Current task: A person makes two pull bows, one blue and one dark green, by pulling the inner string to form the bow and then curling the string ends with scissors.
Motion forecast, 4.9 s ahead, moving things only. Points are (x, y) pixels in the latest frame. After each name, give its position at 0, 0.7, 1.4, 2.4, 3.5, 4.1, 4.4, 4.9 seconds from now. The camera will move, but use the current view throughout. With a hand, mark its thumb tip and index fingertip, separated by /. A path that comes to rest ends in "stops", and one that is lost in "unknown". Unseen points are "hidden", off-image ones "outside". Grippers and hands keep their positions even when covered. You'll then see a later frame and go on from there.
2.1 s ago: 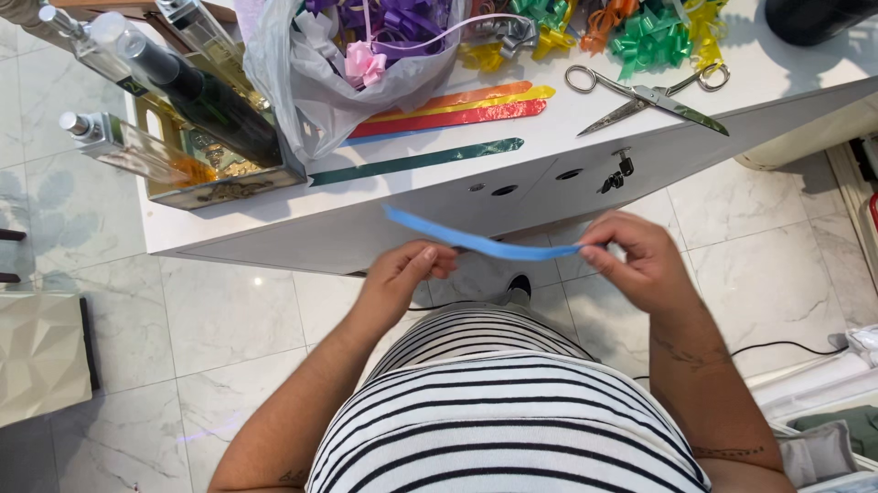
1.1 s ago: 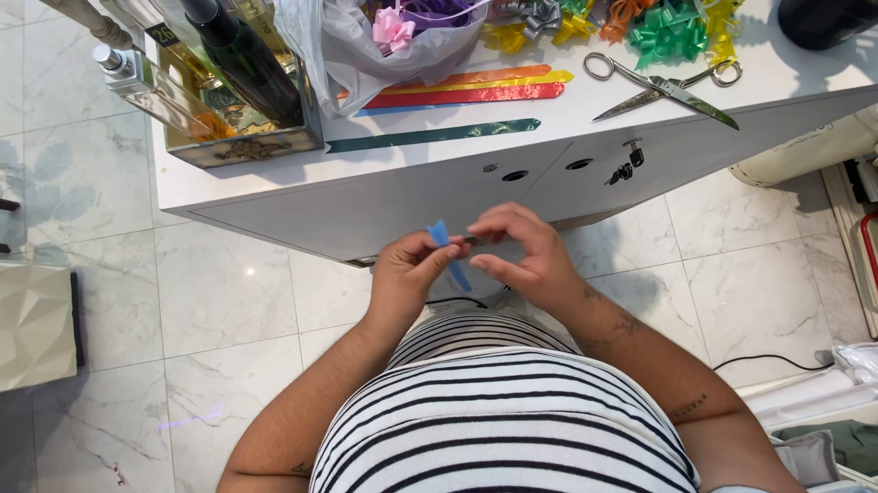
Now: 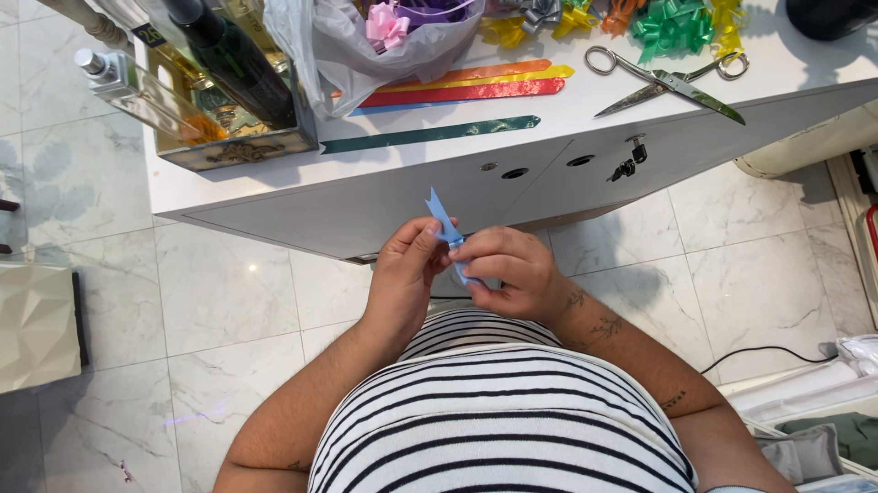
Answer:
light blue pull bow ribbon: (453, 241) (536, 206) (557, 184) (517, 240) (469, 290) (492, 300) (538, 291) (601, 265)
left hand: (434, 223)/(452, 220) (528, 218)/(532, 200) (549, 207)/(552, 197) (507, 240)/(509, 235) (465, 280)/(456, 278) (492, 284)/(490, 286) (533, 278)/(526, 284) (603, 250)/(601, 253)
right hand: (462, 281)/(460, 275) (540, 209)/(533, 203) (567, 197)/(564, 196) (515, 174)/(508, 170) (566, 78)/(574, 90) (631, 103)/(640, 110) (702, 95)/(711, 97) (649, 253)/(645, 216)

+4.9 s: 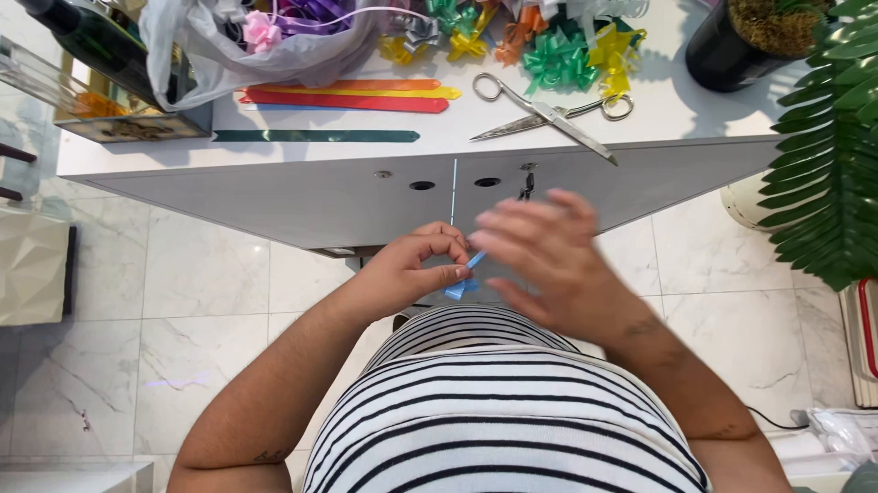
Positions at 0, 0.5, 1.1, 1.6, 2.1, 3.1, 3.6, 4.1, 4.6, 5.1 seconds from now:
light blue pull bow ribbon: (462, 285) (486, 303) (474, 212) (475, 245) (484, 265) (485, 302) (479, 255) (479, 279) (481, 280) (493, 269)
left hand: (466, 270)/(466, 273) (490, 299)/(493, 296) (461, 219)/(460, 213) (479, 236)/(474, 229) (477, 264)/(479, 252) (483, 299)/(493, 288) (473, 262)/(468, 232) (470, 270)/(462, 221) (468, 269)/(450, 219) (480, 265)/(486, 258)
right hand: (486, 278)/(474, 241) (513, 261)/(500, 259) (473, 261)/(474, 253) (490, 234)/(486, 234) (490, 225)/(487, 224) (495, 284)/(500, 287) (489, 268)/(486, 267) (477, 260)/(483, 272) (477, 260)/(472, 259) (494, 245)/(490, 242)

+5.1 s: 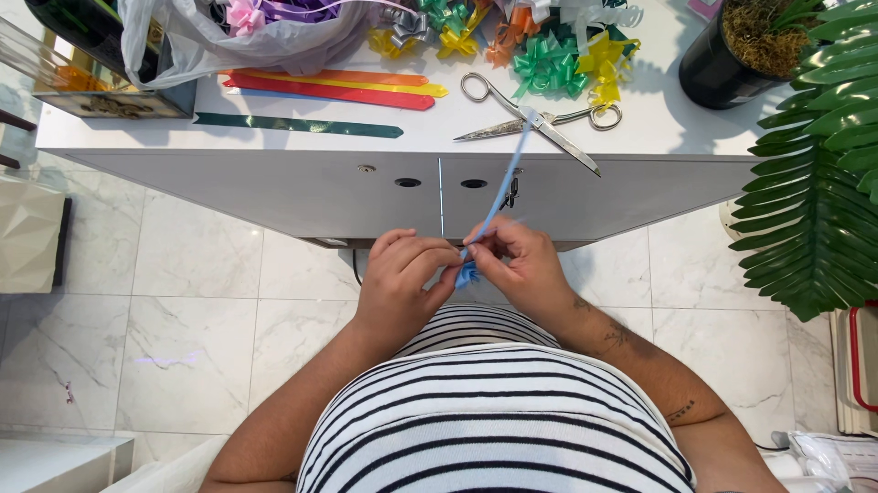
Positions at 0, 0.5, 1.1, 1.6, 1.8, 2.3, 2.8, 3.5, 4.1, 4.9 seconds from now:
light blue pull bow ribbon: (466, 271) (476, 281) (462, 283) (435, 284) (411, 282) (356, 268) (346, 282) (343, 295) (349, 283) (332, 289)
left hand: (454, 266)/(461, 259) (466, 279)/(467, 273) (458, 279)/(459, 266) (433, 284)/(429, 273) (398, 269)/(405, 283) (350, 229)/(357, 253) (346, 278)/(354, 266) (342, 288)/(344, 284) (346, 278)/(344, 275) (332, 274)/(342, 274)
right hand: (469, 247)/(465, 243) (487, 264)/(479, 259) (467, 270)/(462, 266) (460, 268)/(453, 267) (444, 260)/(439, 258) (392, 255)/(386, 254) (374, 259)/(371, 257) (367, 265)/(362, 266) (375, 295)/(371, 286) (344, 273)/(340, 272)

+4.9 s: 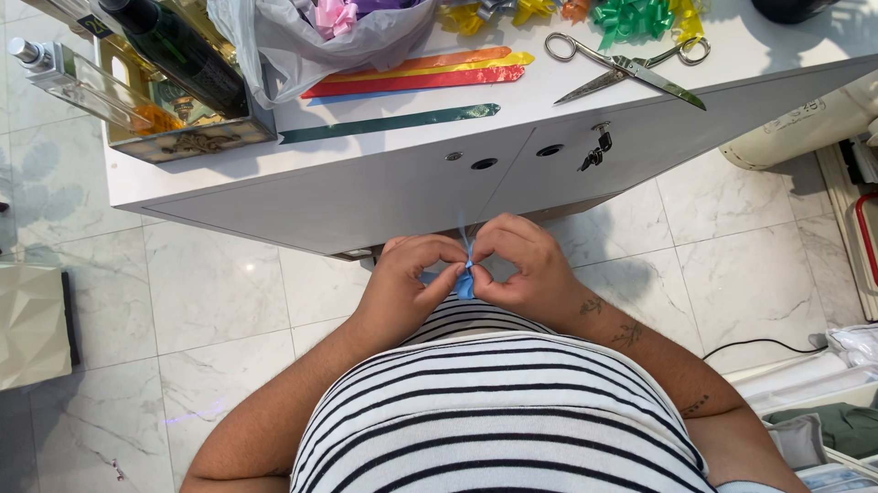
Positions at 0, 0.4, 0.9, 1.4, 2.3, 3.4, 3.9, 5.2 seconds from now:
light blue pull bow ribbon: (465, 281) (463, 284) (467, 278) (474, 280) (459, 273) (458, 280) (462, 275) (446, 264)
left hand: (463, 265)/(473, 263) (460, 266)/(466, 260) (458, 261)/(465, 260) (467, 265)/(475, 264) (452, 263)/(457, 259) (454, 270)/(459, 266) (453, 269)/(459, 266) (450, 276)/(433, 266)
right hand: (470, 263)/(470, 261) (469, 268)/(470, 264) (468, 267)/(470, 263) (474, 273)/(483, 268) (460, 256)/(457, 254) (462, 268)/(463, 267) (465, 265)/(470, 268) (466, 262)/(452, 253)

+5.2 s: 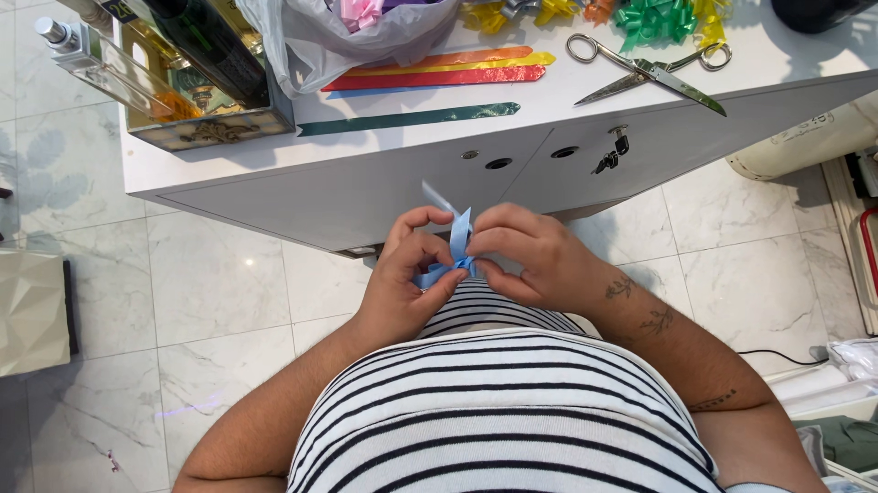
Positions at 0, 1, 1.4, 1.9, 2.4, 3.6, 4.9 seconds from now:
light blue pull bow ribbon: (460, 263) (447, 267) (445, 254) (445, 244) (453, 249) (506, 250) (541, 205)
left hand: (464, 275)/(446, 265) (464, 278)/(459, 267) (457, 261)/(458, 252) (450, 249)/(451, 240) (464, 254)/(463, 247) (506, 249)/(507, 245) (516, 180)/(525, 182)
right hand: (481, 262)/(467, 251) (473, 261)/(483, 253) (482, 260)/(484, 253) (483, 250)/(489, 246) (489, 238)/(492, 236) (511, 233)/(520, 239) (564, 237)/(583, 255)

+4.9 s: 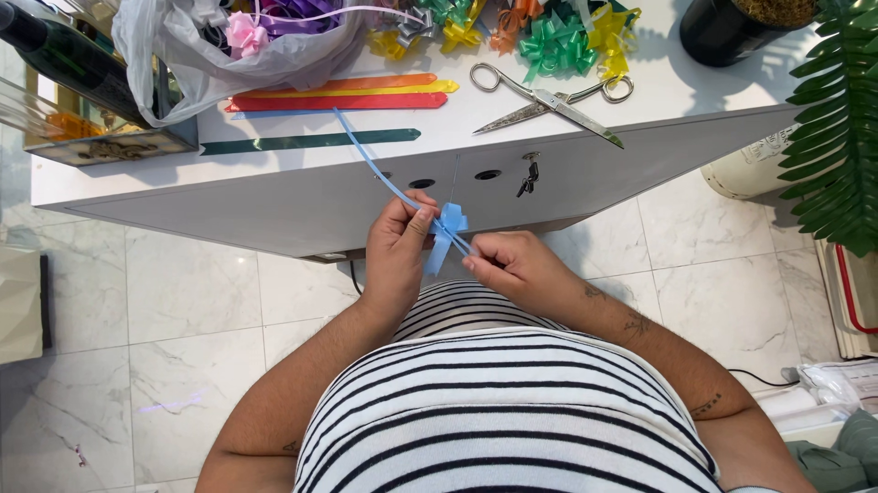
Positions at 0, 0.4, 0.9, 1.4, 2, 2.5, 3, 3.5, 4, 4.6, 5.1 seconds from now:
light blue pull bow ribbon: (447, 229) (460, 233) (444, 219) (443, 218) (446, 201) (443, 217) (450, 207) (441, 177) (456, 202) (447, 217) (425, 205)
metal scissors: (549, 103) (549, 103) (549, 103) (552, 126) (540, 191) (506, 221) (511, 223) (573, 206) (503, 225) (537, 197) (515, 248)
left hand: (423, 203)/(434, 204) (458, 242)/(454, 213) (447, 225)/(444, 195) (444, 228)/(458, 201) (451, 213)/(433, 171) (457, 220)/(450, 205) (454, 219)/(442, 200) (440, 188)/(426, 182) (446, 214)/(439, 199) (442, 221)/(442, 211) (422, 206)/(420, 208)
right hand: (468, 261)/(488, 279) (473, 250)/(483, 274) (533, 194)/(532, 192) (557, 132)/(558, 122) (501, 230)/(498, 179) (463, 224)/(470, 221) (472, 215)/(481, 212) (519, 222)/(519, 199) (466, 220)/(477, 218) (493, 229)/(519, 188) (502, 249)/(504, 250)

